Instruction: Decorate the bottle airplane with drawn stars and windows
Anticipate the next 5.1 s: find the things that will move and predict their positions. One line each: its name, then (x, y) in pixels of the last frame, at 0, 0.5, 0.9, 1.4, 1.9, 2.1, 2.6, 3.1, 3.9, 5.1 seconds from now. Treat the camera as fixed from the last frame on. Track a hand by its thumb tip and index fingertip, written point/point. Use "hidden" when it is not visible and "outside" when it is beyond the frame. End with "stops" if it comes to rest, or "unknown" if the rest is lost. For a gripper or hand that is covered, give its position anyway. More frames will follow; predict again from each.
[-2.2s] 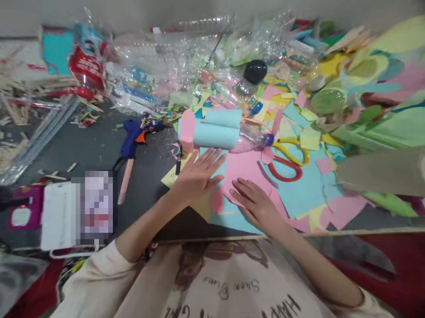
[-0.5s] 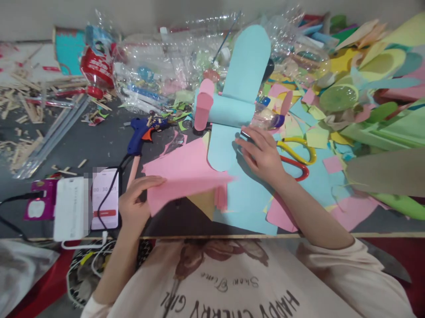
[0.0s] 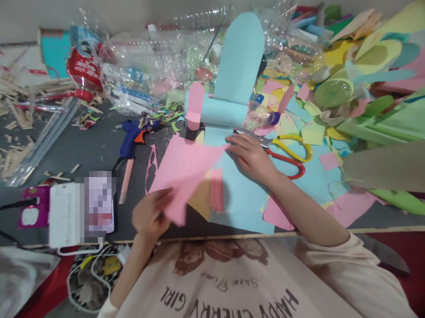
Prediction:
pink paper sheet: (186, 172) (223, 180) (235, 155) (230, 189) (231, 191) (231, 192) (230, 194) stops
left hand: (167, 201)/(173, 198) (231, 215)/(234, 201) (194, 165)/(190, 145) (201, 163)/(207, 158) (203, 163)/(210, 157) (202, 162)/(208, 161) (213, 182)/(214, 164) (224, 196)/(218, 172) (222, 193)/(218, 174) (221, 193)/(219, 171)
right hand: (235, 152)/(222, 151) (240, 151)/(233, 146) (268, 143)/(268, 137) (274, 178)/(275, 187) (224, 160)/(224, 156) (216, 173)/(214, 155) (219, 181)/(217, 161) (219, 184)/(215, 163) (220, 187)/(214, 170) (221, 187)/(214, 169)

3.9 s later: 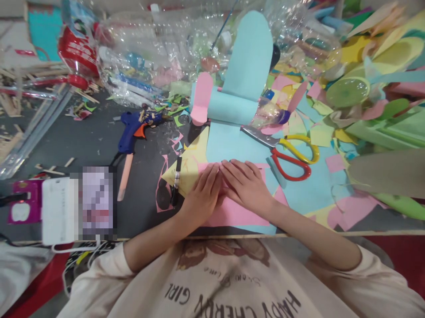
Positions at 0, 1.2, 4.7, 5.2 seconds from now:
right hand: (222, 186)/(217, 168) (223, 186)/(217, 167) (238, 180)/(232, 173) (238, 180)/(232, 172)

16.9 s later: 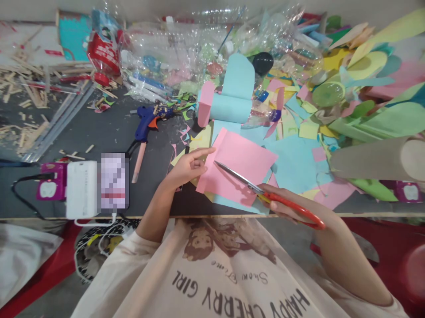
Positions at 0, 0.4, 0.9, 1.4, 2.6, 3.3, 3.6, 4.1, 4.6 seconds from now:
bottle airplane with blue paper wings: (231, 108) (231, 108) (231, 108) (231, 108) (212, 120) (219, 123) stops
pink paper sheet: (239, 168) (241, 183) stops
red and yellow scissors: (266, 194) (282, 186) (299, 169) (293, 163) (299, 165) stops
blue hot glue gun: (147, 119) (147, 119) (147, 119) (147, 119) (135, 117) (187, 132) (192, 132) stops
narrow pink paper strip: hidden (211, 194) (208, 164) (198, 161) stops
left hand: (207, 170)/(217, 150) (215, 186)/(228, 168) (205, 157)/(205, 146) (177, 144)/(179, 135) (165, 132)/(150, 122) (189, 143)/(177, 135) (188, 144)/(180, 137) stops
right hand: (266, 204)/(259, 199) (277, 194)/(270, 186) (296, 176)/(294, 163) (282, 142)/(283, 126) (243, 135)/(242, 118) (237, 136)/(233, 121) stops

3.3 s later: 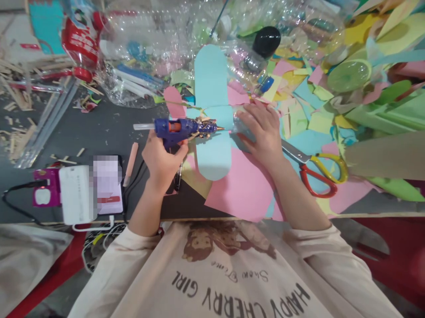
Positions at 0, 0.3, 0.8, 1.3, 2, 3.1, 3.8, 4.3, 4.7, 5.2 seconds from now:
blue hot glue gun: (181, 131) (186, 130) (190, 130) (189, 128) (179, 127) (138, 125) (155, 120) (173, 118) (179, 118) (159, 119)
left hand: (185, 142)/(170, 133) (184, 142)/(174, 136) (185, 141)/(175, 136) (184, 140)/(174, 136) (178, 140)/(164, 134) (143, 142)/(127, 131) (155, 137)/(145, 127) (167, 138)/(161, 126) (172, 138)/(165, 126) (155, 140)/(146, 131)

